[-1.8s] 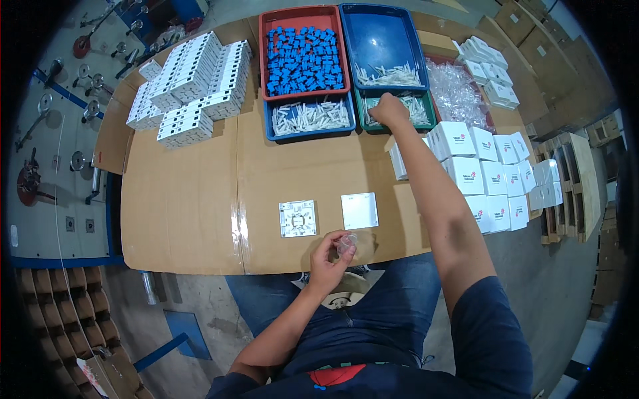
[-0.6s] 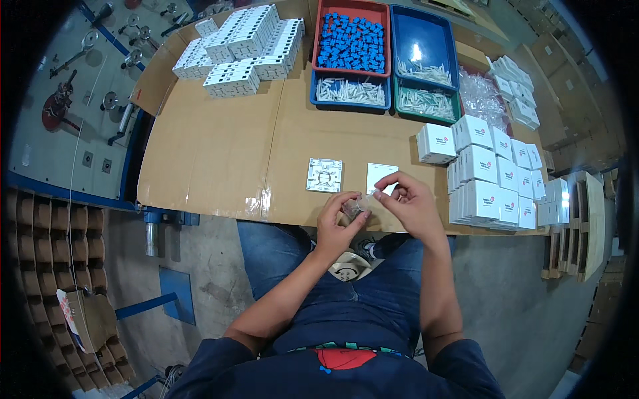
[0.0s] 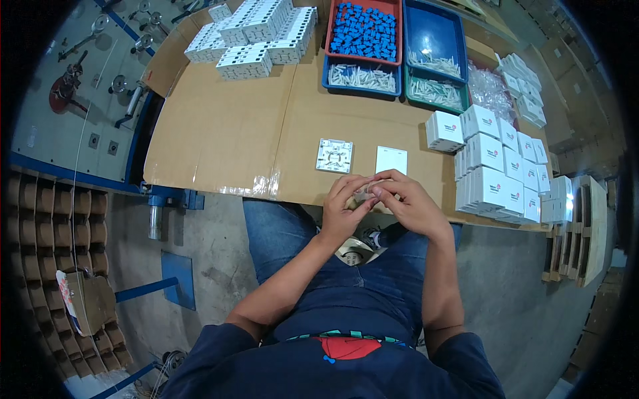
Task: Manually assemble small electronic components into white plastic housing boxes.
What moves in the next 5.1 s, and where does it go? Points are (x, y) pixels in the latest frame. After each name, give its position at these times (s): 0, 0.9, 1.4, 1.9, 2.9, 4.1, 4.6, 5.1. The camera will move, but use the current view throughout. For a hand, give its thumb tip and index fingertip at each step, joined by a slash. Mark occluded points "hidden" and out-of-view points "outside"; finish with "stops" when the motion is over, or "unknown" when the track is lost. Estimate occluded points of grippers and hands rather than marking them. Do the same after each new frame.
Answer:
small clear plastic bag: (363, 195) (359, 184) (359, 182) (351, 177) (358, 177) (365, 189) (373, 182) (373, 181)
small white plastic plug: hidden hidden hidden hidden (383, 164) (372, 184) hidden hidden
left hand: (373, 200)/(370, 178) (365, 189)/(358, 172) (365, 187)/(359, 171) (361, 181)/(351, 164) (369, 181)/(358, 161) (374, 197)/(367, 169) (361, 184)/(362, 172) (364, 187)/(363, 172)
right hand: (378, 192)/(371, 192) (361, 83)/(360, 82) (357, 85)/(355, 85) (357, 78)/(358, 78) (379, 167)/(376, 161) (372, 186)/(367, 186) (385, 171)/(378, 172) (389, 173)/(385, 174)

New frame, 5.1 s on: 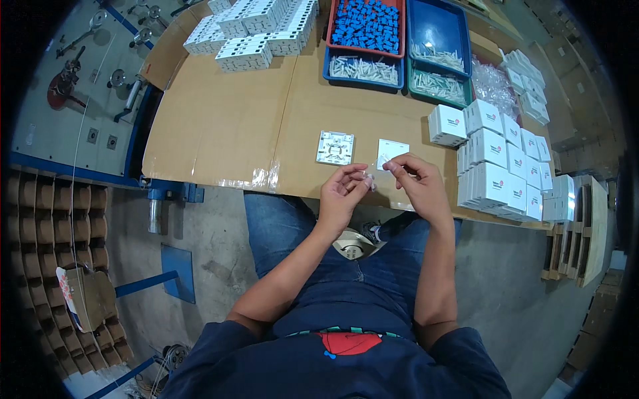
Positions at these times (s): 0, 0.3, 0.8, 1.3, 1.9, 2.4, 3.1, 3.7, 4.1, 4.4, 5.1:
small clear plastic bag: (374, 175) (375, 174) (370, 174) (370, 175) (371, 177) (367, 173) (360, 179) (366, 179) (370, 179) (367, 178) (365, 168)
left hand: (365, 181)/(364, 166) (374, 187)/(366, 161) (380, 185)/(372, 156) (378, 185)/(373, 153) (380, 188)/(374, 160) (378, 182)/(372, 156) (369, 180)/(365, 158) (370, 184)/(366, 163) (375, 185)/(371, 165) (373, 184)/(369, 164) (371, 178)/(366, 155)
right hand: (391, 167)/(387, 169) (390, 165)/(386, 165) (389, 173)/(377, 167) (389, 173)/(380, 167) (398, 175)/(385, 173) (397, 168)/(384, 164) (435, 109)/(430, 104) (435, 58)/(438, 58) (439, 59)/(437, 59) (434, 62)/(439, 62) (449, 57)/(449, 61)

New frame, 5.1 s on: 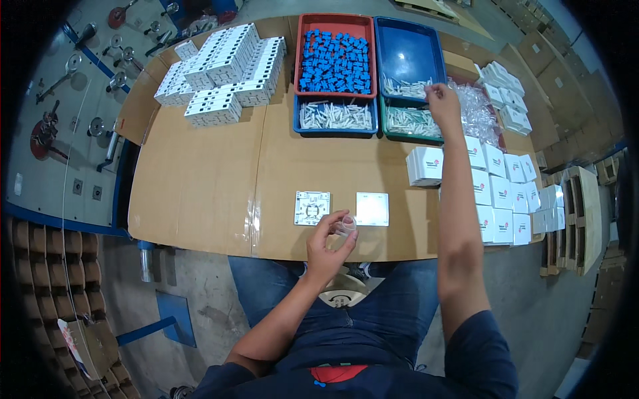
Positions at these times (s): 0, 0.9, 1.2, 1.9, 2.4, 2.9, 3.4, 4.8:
small clear plastic bag: (345, 226) (358, 252) (358, 254) (354, 249) (354, 244) (353, 238) (352, 239) (339, 231)
small white plastic plug: (429, 87) (373, 243) hidden hidden hidden hidden hidden hidden
small white plastic plug: hidden hidden hidden hidden hidden hidden (411, 112) (367, 214)
left hand: (353, 236)/(346, 213) (368, 262)/(362, 237) (368, 266)/(364, 240) (364, 256)/(358, 232) (362, 251)/(356, 228) (362, 247)/(356, 224) (361, 248)/(356, 225) (353, 239)/(340, 214)
right hand: (426, 89)/(427, 92) (377, 246)/(378, 240) (374, 250)/(370, 248) (411, 182)/(406, 182) (405, 120)/(403, 119) (403, 122)/(407, 119) (412, 113)/(414, 111) (373, 215)/(374, 208)

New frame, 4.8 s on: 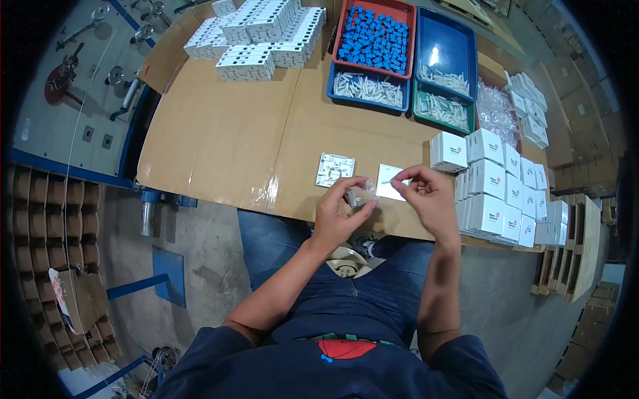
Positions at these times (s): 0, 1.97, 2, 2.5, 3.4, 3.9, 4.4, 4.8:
small clear plastic bag: (360, 196) (376, 211) (376, 211) (372, 201) (374, 203) (371, 200) (368, 202) (377, 213)
left hand: (373, 205)/(364, 179) (370, 203)/(371, 198) (371, 204)/(372, 199) (366, 202)/(367, 198) (372, 212)/(374, 203) (380, 216)/(371, 186) (372, 210)/(372, 186) (373, 218)/(383, 195)
right hand: (397, 184)/(398, 178) (393, 199)/(388, 196) (394, 199)/(388, 195) (386, 201)/(385, 193) (391, 198)/(390, 193) (388, 198)/(387, 189) (385, 201)/(378, 194) (387, 210)/(382, 209)

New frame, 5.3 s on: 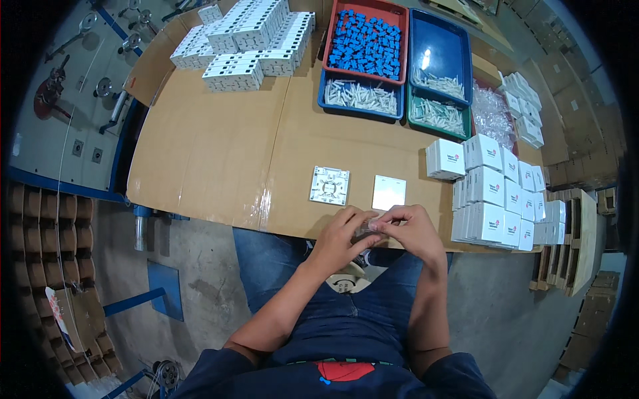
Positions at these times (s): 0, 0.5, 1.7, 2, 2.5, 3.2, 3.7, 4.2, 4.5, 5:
small clear plastic bag: (367, 228) (349, 213) (354, 210) (359, 217) (362, 227) stops
left hand: (375, 239)/(376, 213) (356, 219)/(351, 202) (361, 218)/(357, 194) (369, 226)/(365, 200) (367, 233)/(369, 204) (365, 226)/(366, 214) (355, 215)/(357, 213) stops
right hand: (376, 226)/(376, 224) (382, 136)/(382, 132) (372, 200)/(377, 193) (374, 211)/(376, 207) (370, 230)/(369, 219) (374, 227)/(371, 217) (378, 216)/(374, 213) stops

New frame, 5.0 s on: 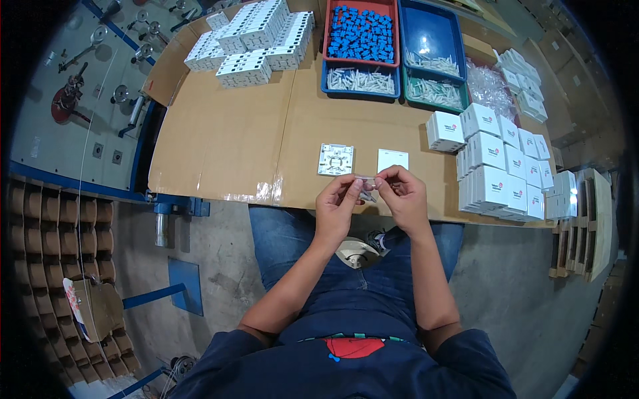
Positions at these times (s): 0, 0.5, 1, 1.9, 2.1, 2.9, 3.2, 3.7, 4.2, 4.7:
small clear plastic bag: (366, 189) (366, 187) (366, 193) (368, 183) (365, 193) (338, 168) stops
left hand: (357, 182)/(361, 177) (357, 180)/(359, 175) (357, 186)/(358, 181) (363, 193)/(365, 187) (357, 195)/(361, 191) (332, 168)/(331, 159) stops
right hand: (375, 180)/(376, 179) (372, 183)/(373, 181) (369, 185)/(371, 184) (377, 182)/(374, 172) (378, 186)/(370, 179) (350, 166)/(347, 161) (347, 167)/(346, 163) stops

